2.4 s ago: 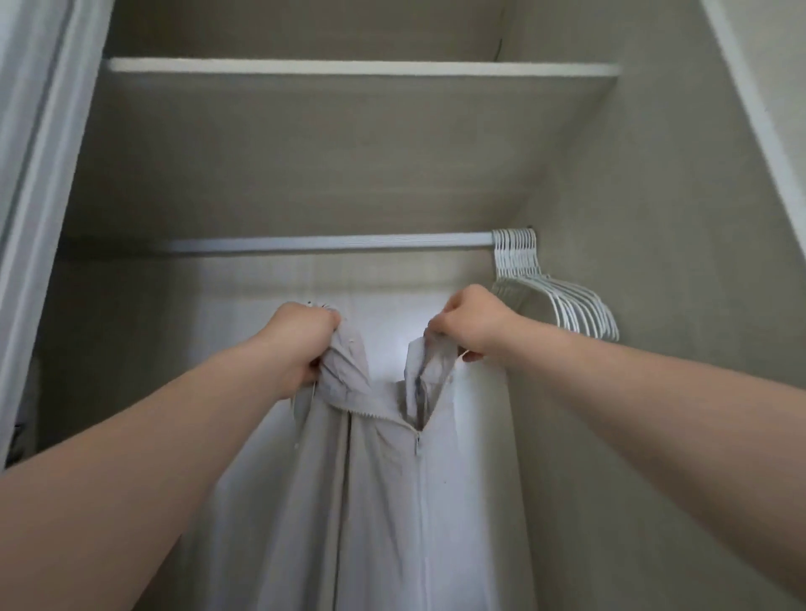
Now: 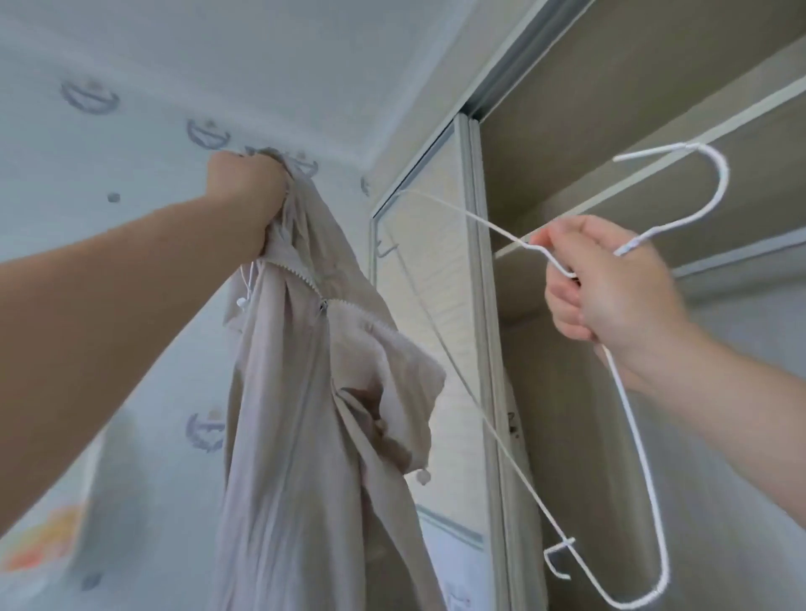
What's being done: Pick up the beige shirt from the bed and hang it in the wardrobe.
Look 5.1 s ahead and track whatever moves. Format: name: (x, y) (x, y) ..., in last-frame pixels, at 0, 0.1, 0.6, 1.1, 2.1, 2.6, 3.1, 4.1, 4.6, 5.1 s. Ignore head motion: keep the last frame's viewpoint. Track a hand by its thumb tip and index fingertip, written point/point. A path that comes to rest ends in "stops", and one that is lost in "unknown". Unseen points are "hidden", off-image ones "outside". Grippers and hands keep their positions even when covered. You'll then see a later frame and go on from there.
beige zip-up shirt: (321, 422) (228, 428) hidden hidden hidden hidden hidden hidden hidden hidden
white wire hanger: (554, 328) (495, 317) outside hidden hidden hidden hidden hidden hidden hidden
left hand: (263, 164)/(273, 169) (178, 125)/(191, 134) unknown
right hand: (552, 227)/(538, 252) (498, 214)/(484, 238) outside unknown

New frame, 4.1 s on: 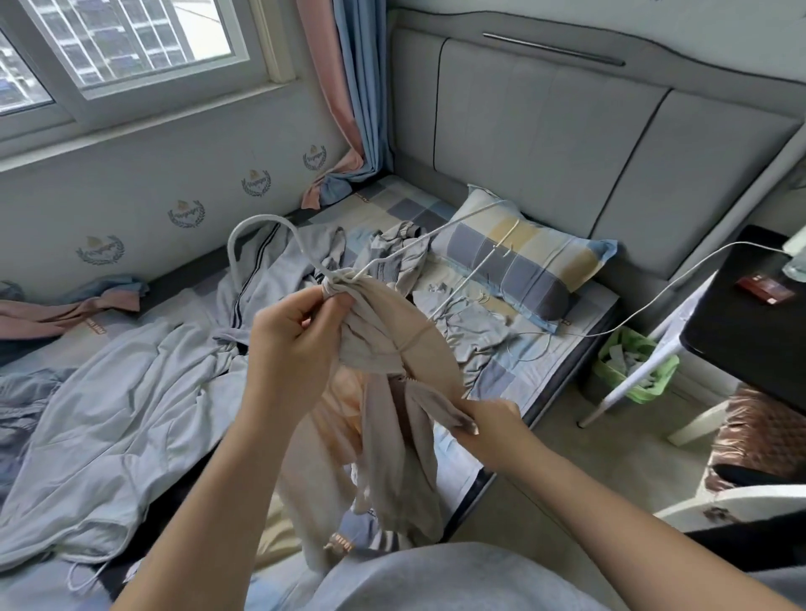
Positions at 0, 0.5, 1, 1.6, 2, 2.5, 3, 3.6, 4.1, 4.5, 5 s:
beige zip-up shirt: (375, 416) (376, 435) (408, 461) (451, 427) (442, 408) (444, 432) (452, 435) (451, 442) (423, 426) (455, 441) (663, 528)
white wire hanger: (346, 280) (349, 345) (408, 345) (446, 293) (483, 306) (478, 327) (485, 332) (473, 316) (466, 325) (509, 338) (771, 447)
left hand: (344, 294)/(340, 324) (339, 353)/(322, 384) (400, 358)/(374, 387) (469, 401)/(447, 381) (376, 325)/(390, 339) (387, 326)/(396, 337) (346, 345)/(357, 357) (380, 326)/(356, 324) (361, 308)/(361, 312) (429, 331)/(422, 335) (645, 392)/(647, 402)
right hand: (455, 420)/(457, 427) (526, 361)/(516, 361) (446, 345)/(452, 361) (438, 297)/(437, 322) (462, 299)/(493, 335) (465, 325)/(495, 358) (479, 325)/(519, 355) (461, 307)/(459, 331) (460, 319)/(462, 344) (525, 336)/(517, 319) outside

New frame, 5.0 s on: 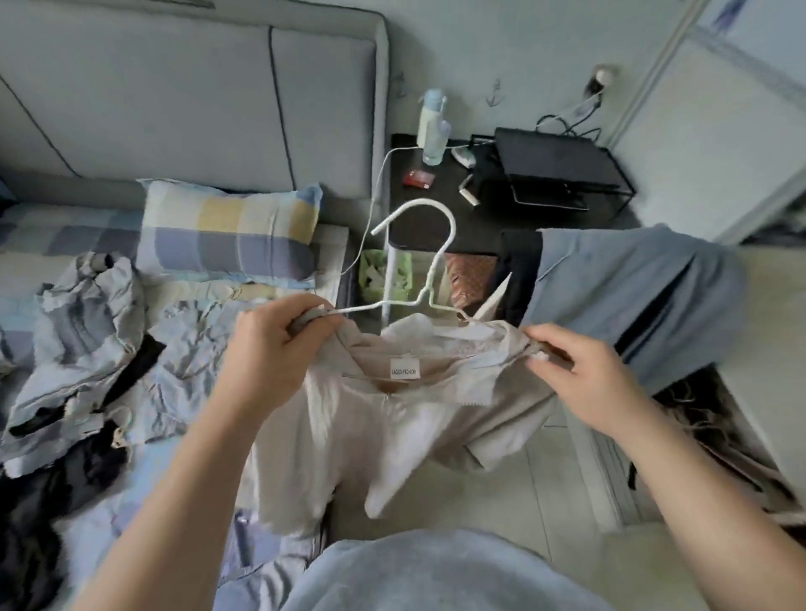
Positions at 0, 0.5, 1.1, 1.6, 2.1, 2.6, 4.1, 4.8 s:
beige zip-up shirt: (397, 409) (691, 460) outside outside outside outside outside outside
white wire hanger: (422, 305) (761, 364) outside outside outside hidden hidden outside
left hand: (334, 318)/(337, 326) (653, 348)/(698, 358) outside outside outside outside outside outside
right hand: (522, 362)/(510, 339) outside/(802, 396) outside outside outside outside unknown

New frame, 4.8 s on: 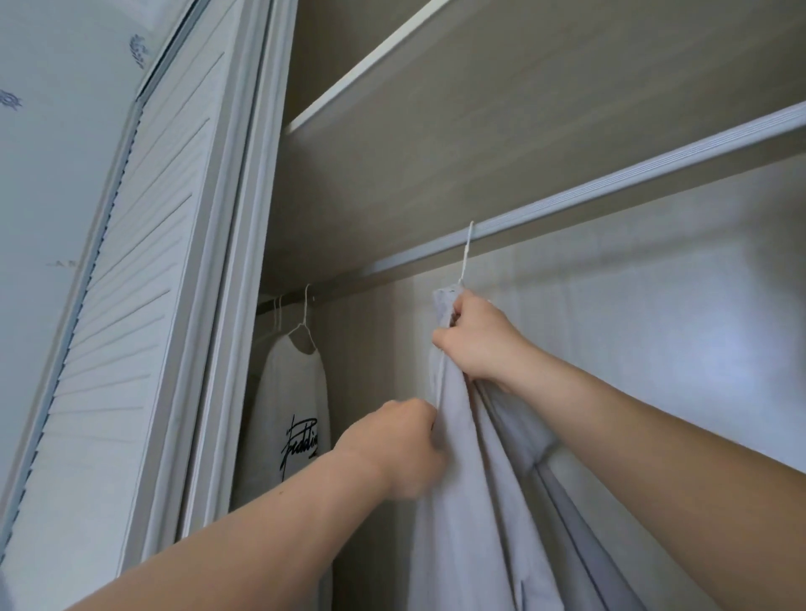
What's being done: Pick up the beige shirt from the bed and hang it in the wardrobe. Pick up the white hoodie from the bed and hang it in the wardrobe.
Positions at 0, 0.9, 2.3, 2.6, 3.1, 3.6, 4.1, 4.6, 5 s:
beige zip-up shirt: (485, 491) (305, 495) hidden hidden hidden hidden hidden hidden hidden
white wire hanger: (460, 283) (323, 327) hidden hidden hidden hidden hidden hidden hidden
left hand: (429, 448)/(423, 451) (295, 450)/(298, 441) unknown
right hand: (436, 332)/(447, 323) (326, 359)/(327, 351) unknown

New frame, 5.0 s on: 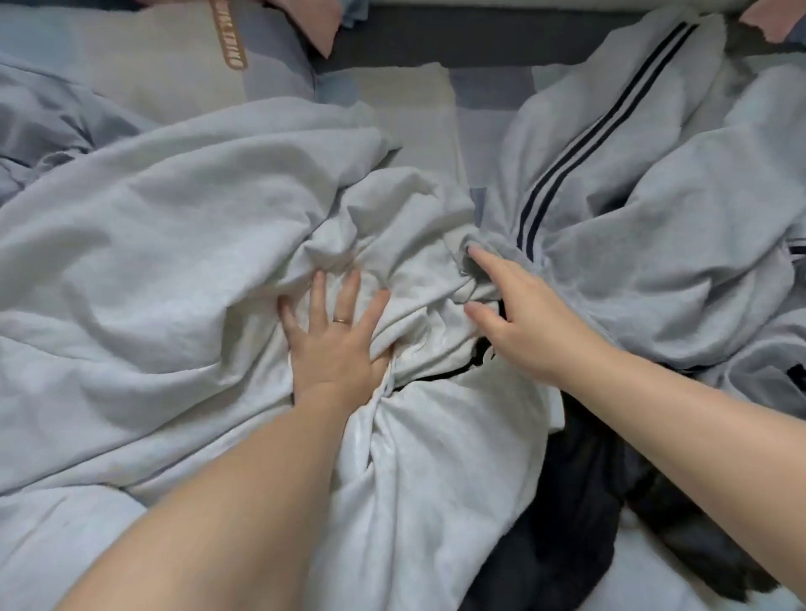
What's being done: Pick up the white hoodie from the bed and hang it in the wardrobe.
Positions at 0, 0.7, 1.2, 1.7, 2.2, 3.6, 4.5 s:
white hoodie: (252, 328) (279, 308) (238, 403) outside hidden hidden hidden
left hand: (393, 343)/(380, 295) (389, 331)/(378, 287) (393, 383)/(398, 340) outside unknown
right hand: (465, 301)/(469, 243) (434, 218)/(436, 231) (497, 370)/(501, 401) outside unknown

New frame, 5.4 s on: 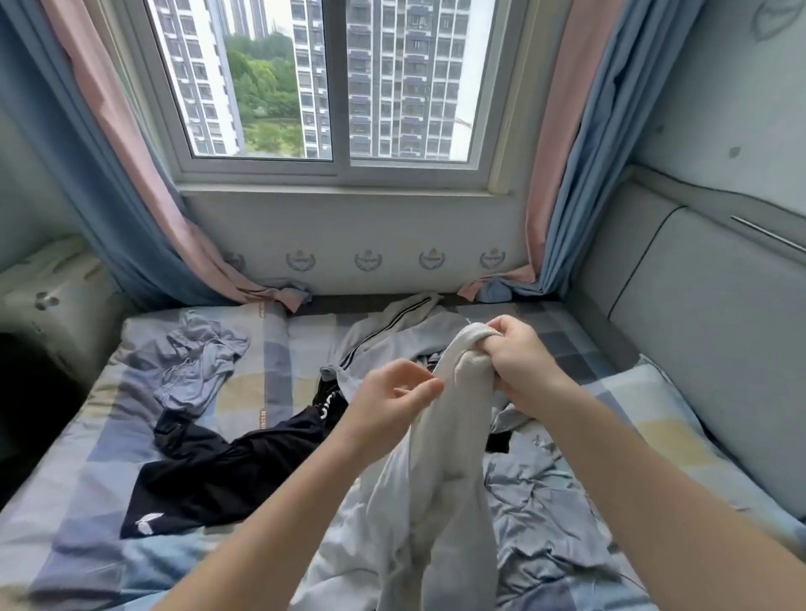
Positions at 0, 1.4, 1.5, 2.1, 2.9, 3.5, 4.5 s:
white hoodie: (422, 491) (389, 512) (393, 507) (438, 500) (412, 531) (466, 533) (401, 559)
left hand: (440, 387)/(436, 388) (374, 373)/(394, 369) (385, 384)/(388, 369) (425, 456)/(424, 478) (356, 366)/(380, 379) (400, 437)/(391, 426) (402, 406)/(402, 439)
right hand: (482, 341)/(475, 340) (416, 476)/(416, 471) (433, 458)/(429, 459) (472, 397)/(477, 380) (437, 491)/(443, 498) (520, 416)/(491, 441) (487, 443)/(486, 431)

